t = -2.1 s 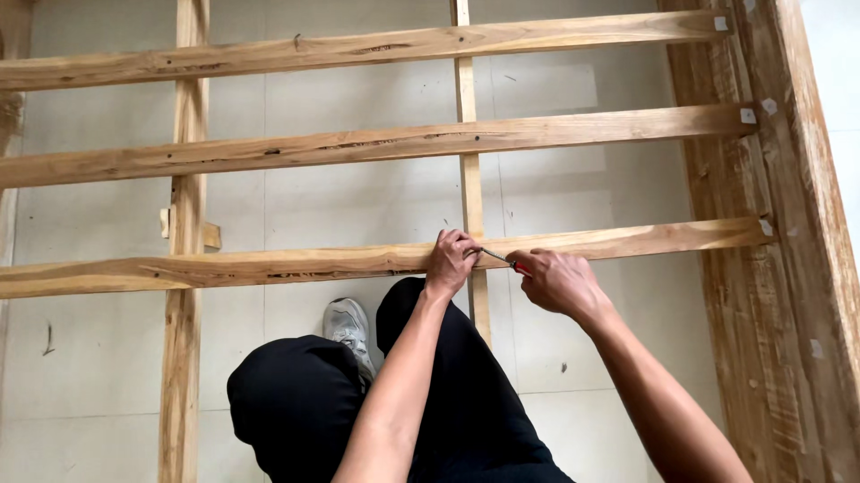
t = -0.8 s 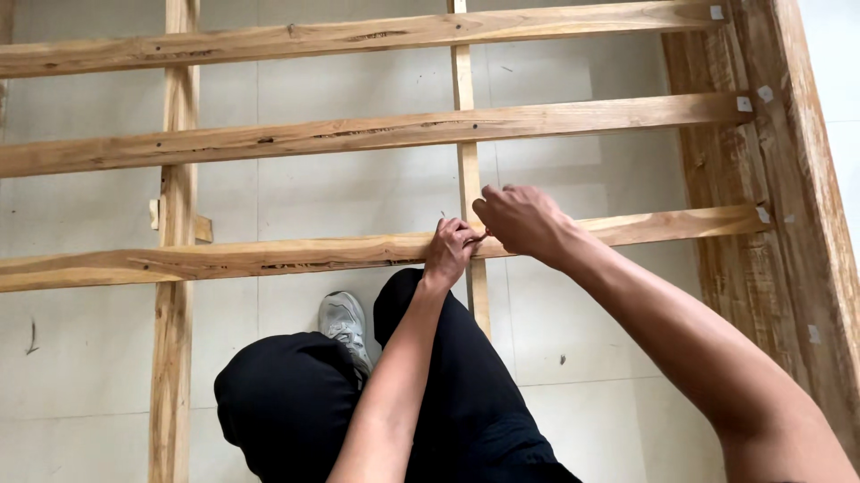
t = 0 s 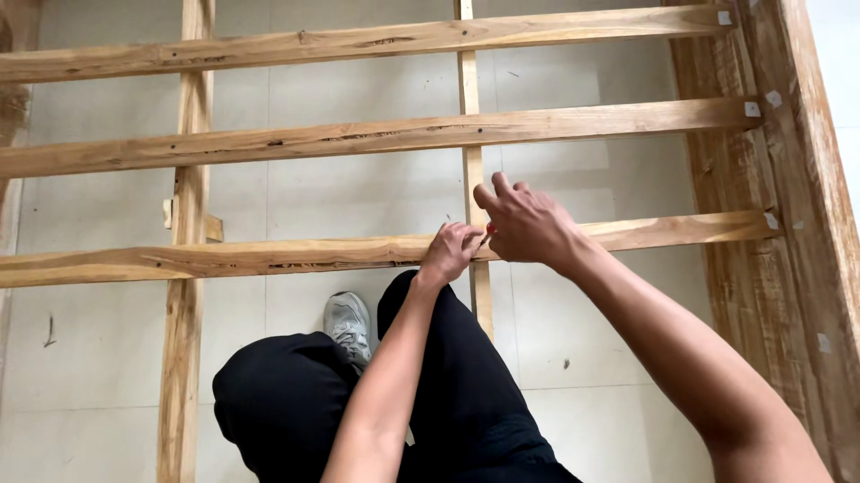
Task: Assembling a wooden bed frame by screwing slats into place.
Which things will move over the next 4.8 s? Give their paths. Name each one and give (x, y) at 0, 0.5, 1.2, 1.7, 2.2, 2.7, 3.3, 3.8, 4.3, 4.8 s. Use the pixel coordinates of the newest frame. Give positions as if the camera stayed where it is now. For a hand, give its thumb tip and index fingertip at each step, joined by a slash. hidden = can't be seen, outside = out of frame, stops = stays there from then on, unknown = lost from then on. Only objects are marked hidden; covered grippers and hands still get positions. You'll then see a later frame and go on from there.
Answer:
left hand: (478, 247)/(483, 236) (486, 247)/(491, 207) (479, 252)/(484, 223) (456, 249)/(457, 226) (451, 256)/(453, 233) (445, 258)/(450, 236) (443, 258)/(449, 235) (443, 260)/(448, 236) (443, 256)/(447, 234) (438, 245)/(442, 232)
right hand: (496, 235)/(488, 208) (494, 234)/(501, 214) (499, 234)/(517, 211) (497, 233)/(513, 214) (495, 237)/(507, 211) (496, 238)/(504, 216) (494, 229)/(506, 217) (497, 242)/(504, 222) (508, 238)/(500, 230) (496, 230)/(504, 217)

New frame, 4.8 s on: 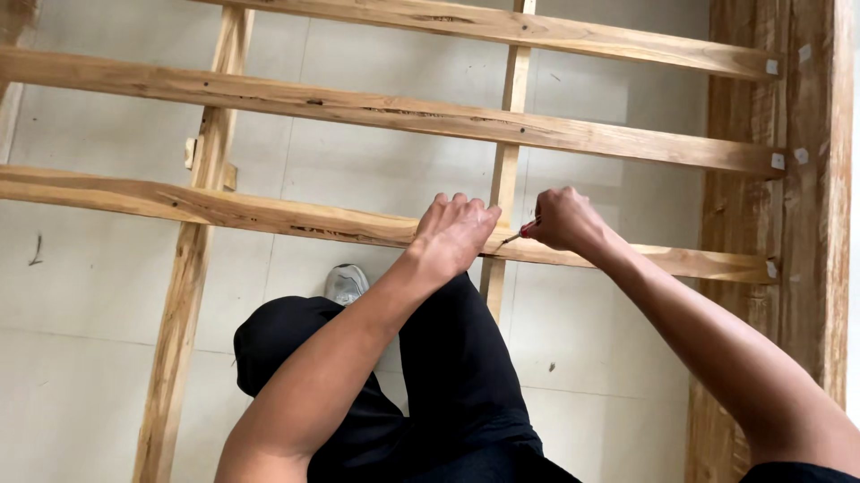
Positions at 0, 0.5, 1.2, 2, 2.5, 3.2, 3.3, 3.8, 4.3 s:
red-handled screwdriver: (527, 229) (511, 237) (512, 237) (514, 239) stops
left hand: (475, 238)/(483, 227) (469, 238)/(482, 236) (478, 237)/(487, 233) (472, 234)/(484, 236) (470, 233)/(484, 236) (467, 232)/(482, 235) (465, 231)/(480, 235) (457, 230)/(473, 228) (481, 214)/(473, 218)
right hand: (529, 234)/(538, 222) (530, 236)/(530, 234) (540, 244)/(531, 240) (544, 240)/(526, 234) (535, 243)/(530, 245) (539, 238)/(531, 237) (529, 244)/(527, 245) (522, 244)/(523, 241) (523, 240)/(530, 235)

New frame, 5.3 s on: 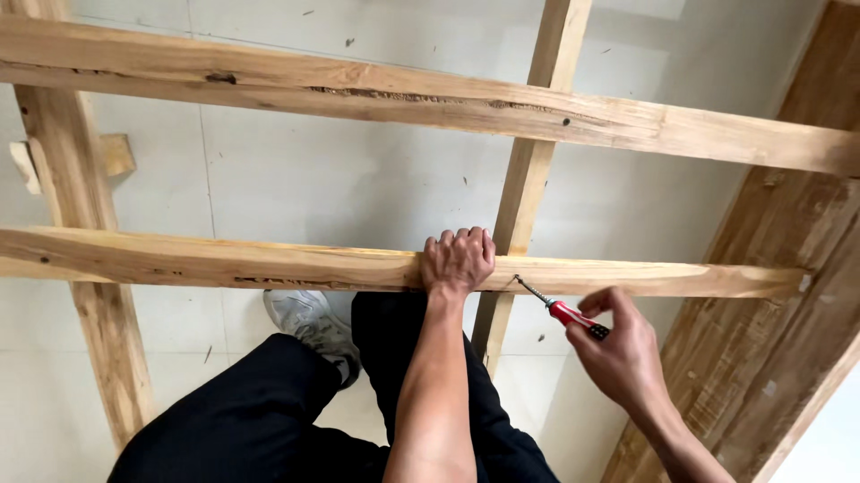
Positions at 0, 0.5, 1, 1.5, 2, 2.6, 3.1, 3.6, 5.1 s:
right hand: (575, 325)/(582, 313) (608, 361)/(559, 310) (562, 334)/(570, 311) (579, 345)/(567, 313) (569, 319)/(578, 323) (590, 351)/(563, 321) (557, 321)/(579, 312) (589, 346)/(550, 303) (549, 312)/(551, 306)

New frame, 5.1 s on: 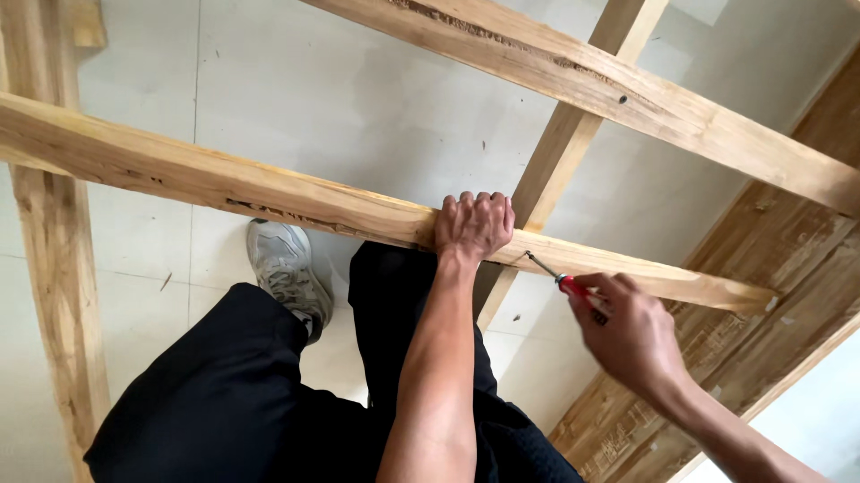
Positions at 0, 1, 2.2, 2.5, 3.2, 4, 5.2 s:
small dark screw: (528, 254) (527, 254) (528, 254) (526, 255) (528, 253) (532, 271) (527, 262)
right hand: (570, 293)/(570, 287) (582, 306)/(587, 298) (558, 317)/(576, 297) (599, 330)/(576, 290) (565, 307)/(570, 282) (578, 322)/(575, 308) (570, 306)/(580, 287)

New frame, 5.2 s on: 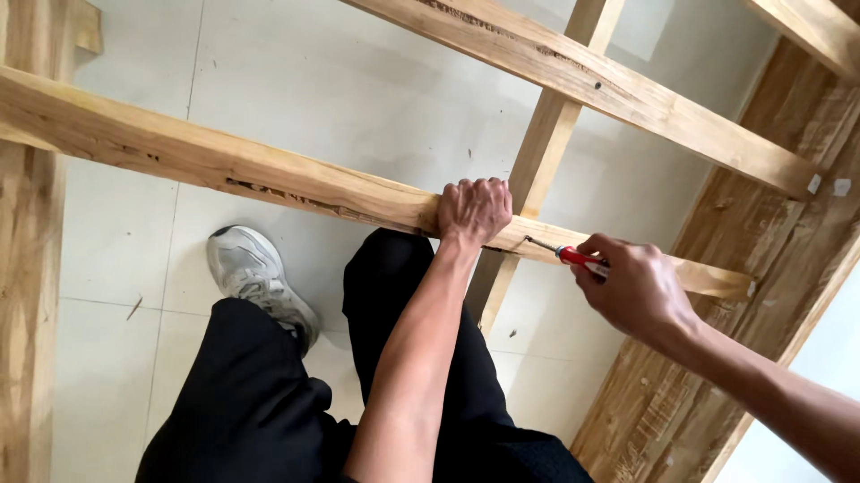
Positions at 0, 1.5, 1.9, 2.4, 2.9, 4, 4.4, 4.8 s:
red-handled screwdriver: (568, 255) (565, 252) (588, 270) (558, 257) (569, 262) (575, 265) stops
small dark screw: (528, 237) (543, 260) (546, 277) (534, 259) (536, 265) (538, 267) stops
left hand: (503, 183)/(492, 206) (485, 323)/(475, 283) (469, 336)/(453, 294) (465, 344)/(450, 302) (469, 347)/(457, 297) (371, 294)/(353, 227) (385, 290)/(367, 225) (382, 298)/(362, 227)
right hand: (575, 273)/(583, 256) (577, 263)/(574, 248) (596, 287)/(612, 254) (579, 269)/(570, 264) (578, 273)/(573, 261) (586, 274)/(577, 263) (583, 279)/(576, 262) (588, 280)/(595, 254)

